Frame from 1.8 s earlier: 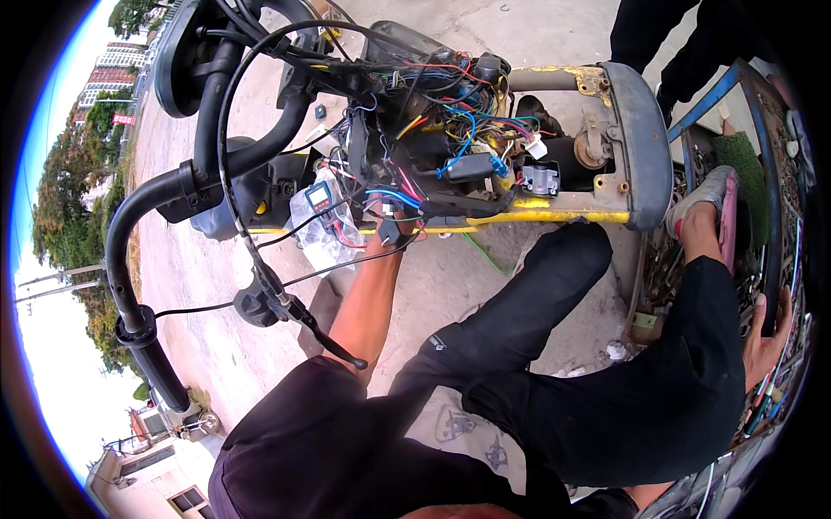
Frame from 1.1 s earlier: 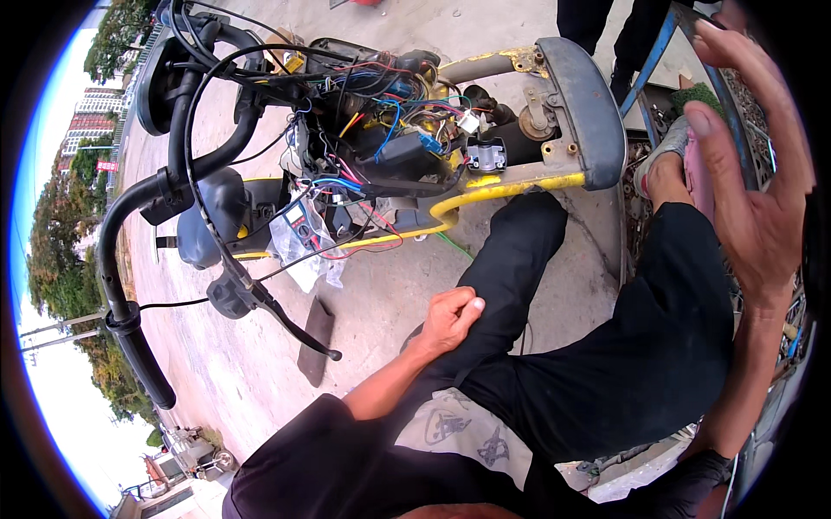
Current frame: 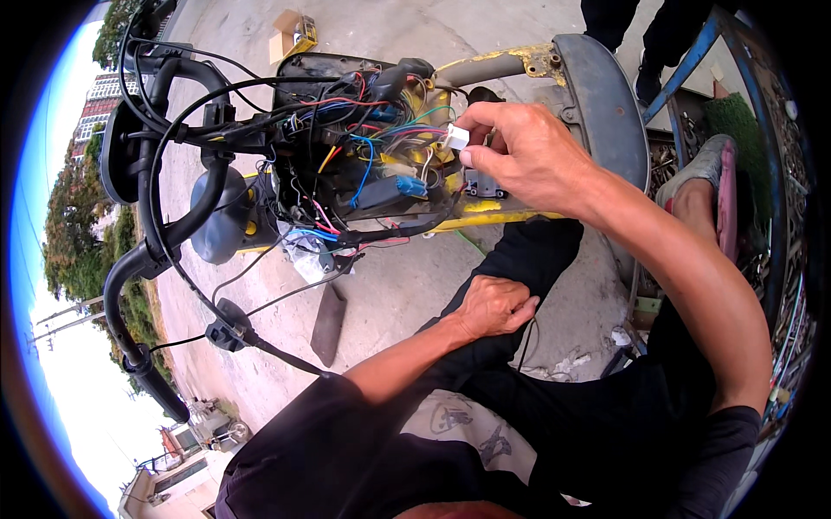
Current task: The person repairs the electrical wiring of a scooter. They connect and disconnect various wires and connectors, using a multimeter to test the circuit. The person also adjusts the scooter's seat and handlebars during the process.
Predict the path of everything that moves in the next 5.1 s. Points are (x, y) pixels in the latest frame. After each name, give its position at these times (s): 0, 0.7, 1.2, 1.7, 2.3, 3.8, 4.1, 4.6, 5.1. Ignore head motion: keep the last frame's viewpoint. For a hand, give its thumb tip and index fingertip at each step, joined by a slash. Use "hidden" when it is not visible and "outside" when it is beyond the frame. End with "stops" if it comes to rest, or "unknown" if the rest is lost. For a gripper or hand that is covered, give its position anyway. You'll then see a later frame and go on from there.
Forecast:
white square plug with multicolored wires: (456, 138) (438, 92) (462, 125) (462, 125) (462, 125) hidden hidden hidden (469, 143)
black module with blue plug: (388, 191) (388, 191) (388, 191) (388, 191) (388, 191) (407, 203) (410, 210) (412, 208) (397, 195)
left hand: (535, 299)/(512, 307) (532, 298)/(511, 308) (530, 298)/(509, 307) (478, 239)/(475, 216) (451, 205)/(458, 187) (409, 242)/(407, 234) (419, 247)/(416, 236) (426, 247)/(420, 238) (381, 214)/(354, 182)
right hand: (471, 153)/(469, 139) (463, 93)/(460, 87) (500, 140)/(489, 121) (509, 187)/(499, 179) (494, 115)/(487, 99) (433, 147)/(438, 135) (440, 150)/(440, 133) (442, 170)/(429, 125) (443, 167)/(437, 126)

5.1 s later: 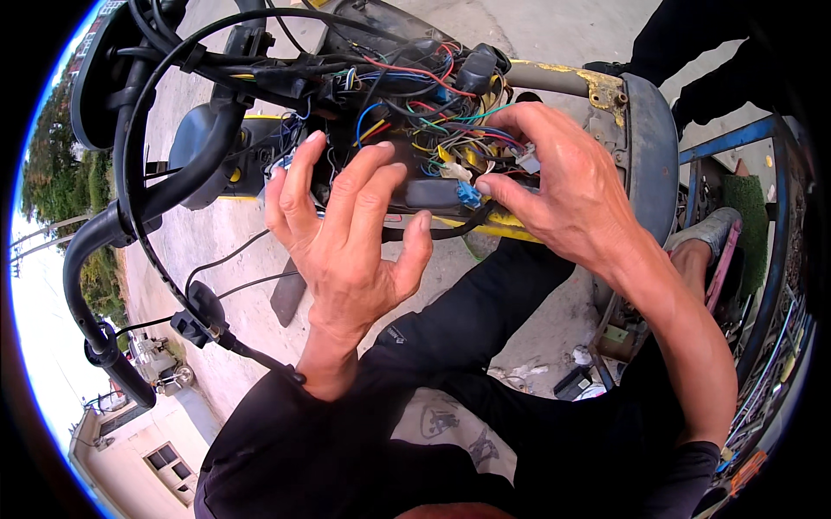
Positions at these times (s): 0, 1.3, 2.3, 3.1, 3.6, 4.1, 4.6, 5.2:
white square plug with multicolored wires: (528, 160) (540, 124) (494, 147) (530, 145) (538, 140) (550, 131) (549, 141) (521, 170)
black module with blue plug: (439, 195) (431, 187) (450, 192) (468, 208) stops
left hand: (412, 211)/(393, 167) (411, 197)/(417, 163) (449, 151)/(452, 128) (208, 296)/(203, 279) (339, 225)/(350, 173) (527, 194)/(531, 174) (508, 176)/(515, 164) (461, 170)/(473, 155)
right hand: (495, 177)/(502, 130) (527, 134)/(528, 116) (540, 110)/(500, 61) (513, 141)/(502, 108) (520, 127)/(505, 111) (530, 115)/(514, 99) (530, 125)/(514, 111) (505, 155)/(490, 128)

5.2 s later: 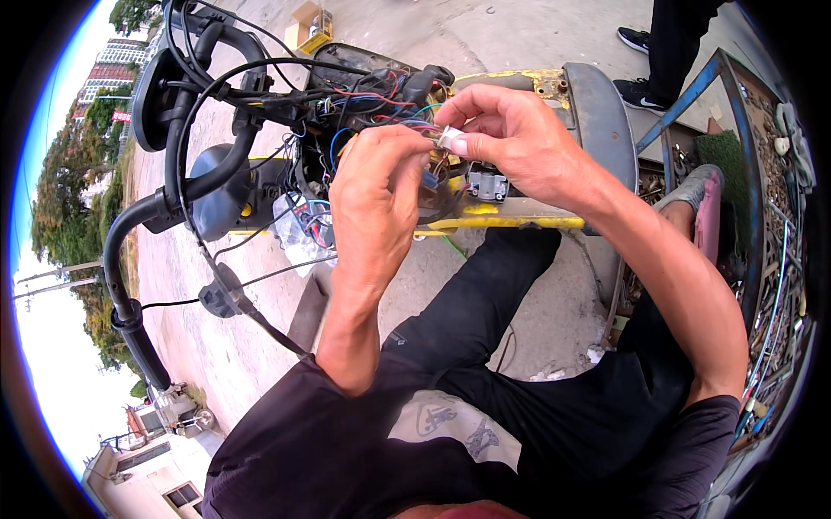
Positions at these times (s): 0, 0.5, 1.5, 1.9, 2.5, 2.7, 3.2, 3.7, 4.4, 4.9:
white square plug with multicolored wires: (449, 139) (442, 142) (435, 153) (437, 146) (442, 141) stops
left hand: (421, 160)/(426, 145) (418, 155)/(416, 142) (412, 152)/(386, 131) (413, 150)/(391, 139) (404, 153)/(411, 134) (408, 150)/(416, 134) (414, 149)/(418, 135) (413, 156)/(410, 148) (402, 164)/(405, 139) (405, 152)/(412, 134)
right hand: (453, 143)/(441, 126) (448, 150)/(442, 128) (436, 162)/(436, 132) stops

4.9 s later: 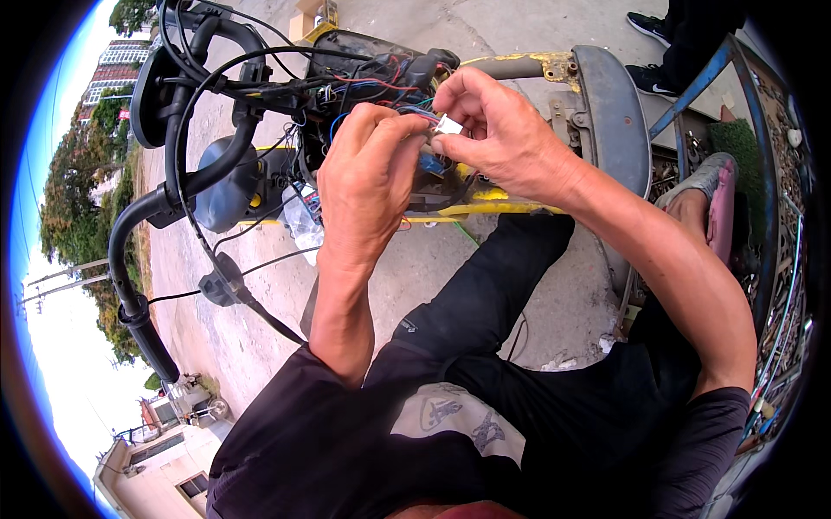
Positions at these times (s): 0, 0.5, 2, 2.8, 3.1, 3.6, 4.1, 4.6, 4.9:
left hand: (410, 137)/(416, 119) (417, 141)/(421, 131) (417, 141)/(412, 150) (414, 144)/(418, 128) (419, 145)/(415, 140) (425, 148)/(421, 141) (411, 141)/(418, 126) (416, 138)/(417, 144) (414, 145)/(416, 119)

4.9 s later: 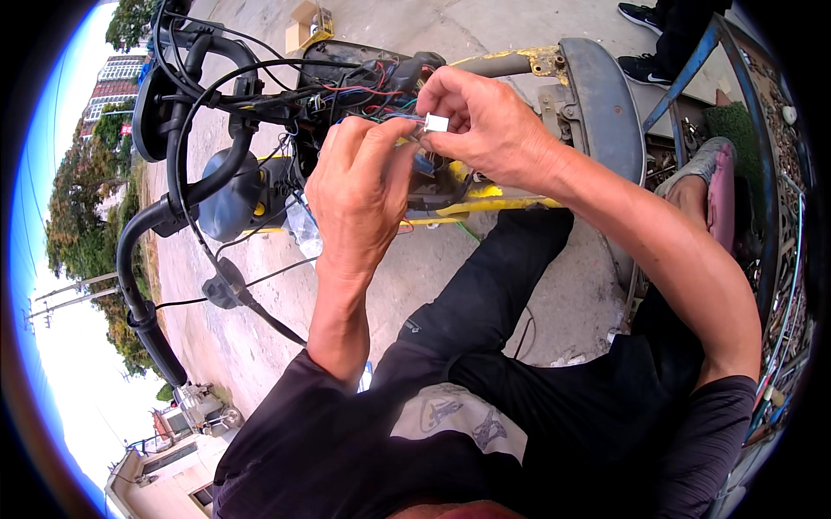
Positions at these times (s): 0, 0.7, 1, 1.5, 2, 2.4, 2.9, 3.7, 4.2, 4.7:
white square plug with multicolored wires: (436, 123) (428, 133) (433, 122) (436, 122) (433, 122) (436, 123) (430, 136) (437, 139) (442, 142) (435, 152)
left hand: (405, 147)/(404, 121) (404, 141)/(396, 142) (404, 150)/(401, 133) (405, 140)/(409, 131) (398, 145)/(394, 132) (409, 138)/(408, 132) (408, 141)/(401, 143) (430, 136)/(418, 133) (426, 151)/(420, 145) (411, 161)/(411, 155)
right hand: (428, 139)/(429, 113) (428, 140)/(425, 110) (430, 138)/(430, 109) (428, 144)/(430, 116) (427, 138)/(429, 113) (429, 144)/(431, 116) (507, 129)/(487, 90) (671, 404)/(668, 370) (593, 342)/(613, 326) (472, 169)/(480, 141)

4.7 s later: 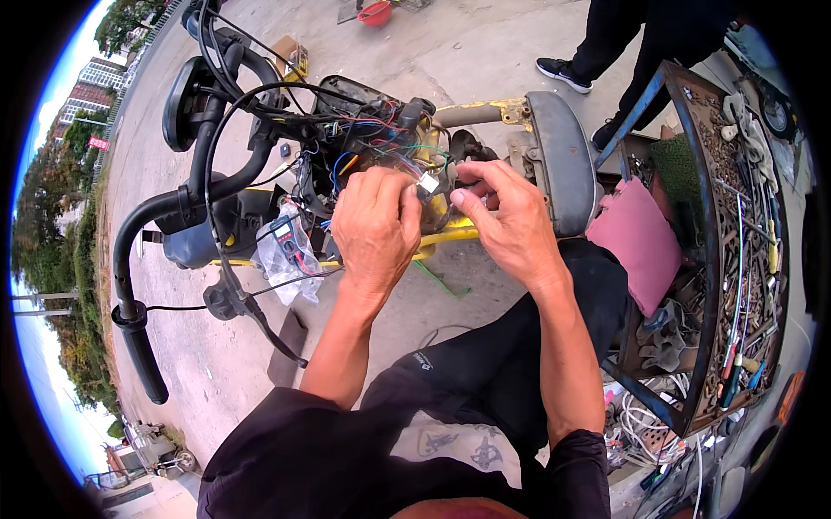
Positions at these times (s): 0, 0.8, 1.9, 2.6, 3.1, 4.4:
white square plug with multicolored wires: (427, 183) (408, 194) (392, 197) (412, 194) (426, 179) (439, 178)
cream connector with black rubber boot: (422, 110) (422, 110) (423, 112) (413, 87) (447, 99) (440, 108)
pink foam mat: (638, 241) (637, 237) (644, 211) stops
left hand: (405, 190)/(407, 184) (390, 197)/(390, 193) (382, 197)/(377, 196) (395, 196)/(393, 192) (407, 187)/(407, 182) (422, 181)/(425, 160)
right hand: (460, 197)/(466, 175) (621, 263)/(629, 235) (488, 151)/(483, 137) (442, 88)/(433, 74) (475, 84)/(453, 80) (464, 120)/(446, 97)

